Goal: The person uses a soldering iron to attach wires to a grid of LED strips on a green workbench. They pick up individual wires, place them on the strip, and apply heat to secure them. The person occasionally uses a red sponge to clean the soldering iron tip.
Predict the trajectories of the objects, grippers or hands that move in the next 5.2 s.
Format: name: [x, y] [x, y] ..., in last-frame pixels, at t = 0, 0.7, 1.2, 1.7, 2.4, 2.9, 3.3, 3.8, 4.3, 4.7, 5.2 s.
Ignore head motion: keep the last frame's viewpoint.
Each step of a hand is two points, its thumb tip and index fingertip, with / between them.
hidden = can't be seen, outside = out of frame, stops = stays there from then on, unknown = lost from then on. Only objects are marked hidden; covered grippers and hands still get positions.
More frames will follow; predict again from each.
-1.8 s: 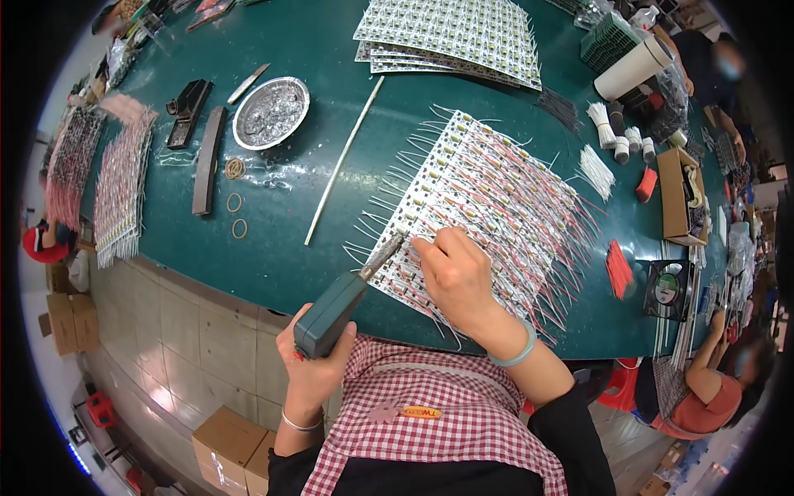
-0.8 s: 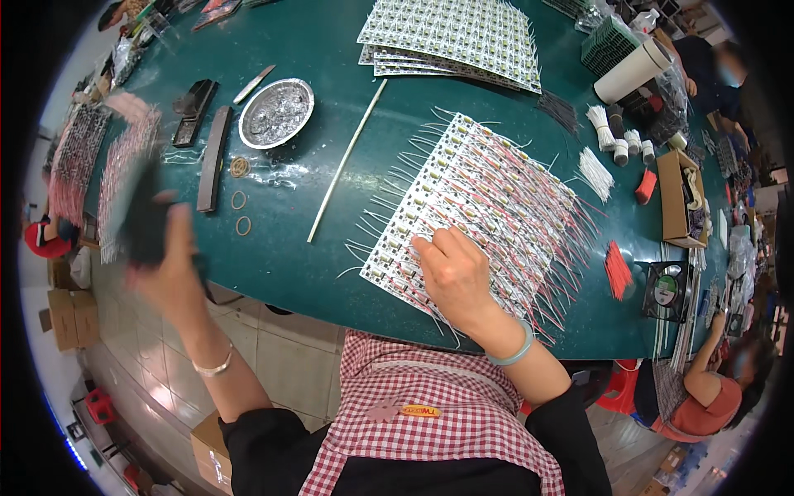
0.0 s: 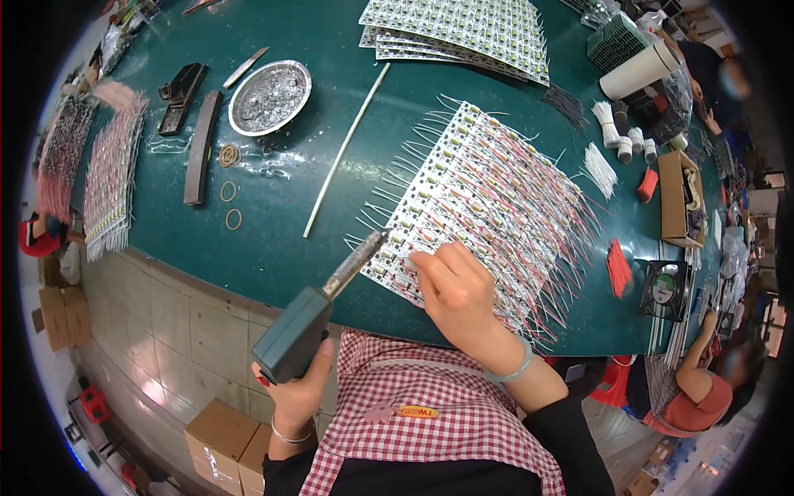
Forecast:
soldering iron with dark green handle: [311, 309] [339, 308] [335, 309] [344, 309] [137, 295] [258, 288] [321, 330] [326, 324] [330, 323] [320, 323] [286, 298]
left hand: [325, 344]/[308, 320] [340, 342]/[332, 326] [339, 343]/[330, 332] [342, 341]/[335, 332] [196, 274]/[174, 259] [284, 324]/[255, 293] [331, 361]/[317, 342] [332, 356]/[323, 342] [336, 354]/[326, 343] [330, 355]/[319, 340] [305, 327]/[290, 309]
right hand: [422, 266]/[417, 260] [417, 266]/[416, 256] [415, 263]/[415, 259] [415, 264]/[415, 258] [415, 262]/[415, 258] [417, 286]/[419, 284] [407, 272]/[416, 276] [409, 269]/[415, 275] [407, 269]/[415, 275] [406, 271]/[413, 279] [554, 224]/[553, 223]

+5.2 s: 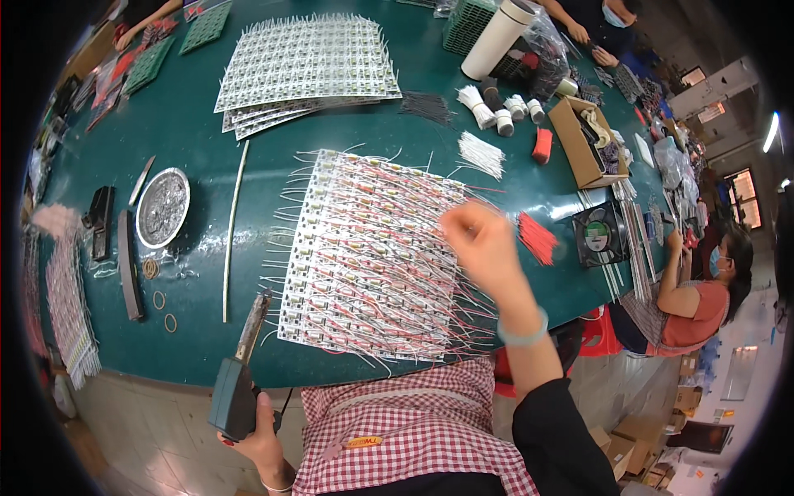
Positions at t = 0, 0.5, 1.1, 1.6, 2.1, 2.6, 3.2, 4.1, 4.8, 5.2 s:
soldering iron with dark green handle: [234, 374] [235, 373] [238, 376] [237, 381] [262, 404] [278, 400] [278, 400] [280, 398] [256, 396] [224, 362]
left hand: [259, 395]/[242, 384] [256, 395]/[238, 384] [262, 400]/[242, 390] [264, 404]/[245, 394] [282, 425]/[263, 414] [293, 425]/[278, 415] [291, 424]/[279, 418] [290, 422]/[280, 418] [277, 420]/[258, 410] [248, 384]/[232, 374]
right hand: [443, 228]/[443, 227] [474, 169]/[478, 165] [481, 154]/[483, 153] [415, 212]/[410, 205] [321, 333]/[322, 331] [324, 331]/[323, 328] [323, 331]/[323, 330] [323, 330]/[322, 329] [319, 330]/[324, 334] [472, 193]/[476, 190]

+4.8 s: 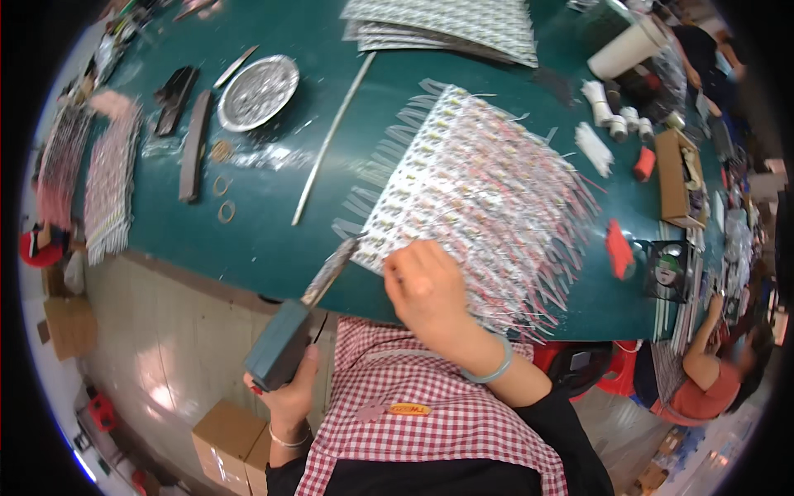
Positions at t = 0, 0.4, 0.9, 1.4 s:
soldering iron with dark green handle: [295, 319] [273, 272] [268, 221] [243, 183]
left hand: [309, 351]/[292, 334] [292, 303]/[278, 287] [289, 254]/[273, 239] [257, 221]/[233, 200]
right hand: [393, 265]/[398, 272] [580, 180]/[584, 179] [544, 94]/[548, 90] [558, 90]/[561, 87]

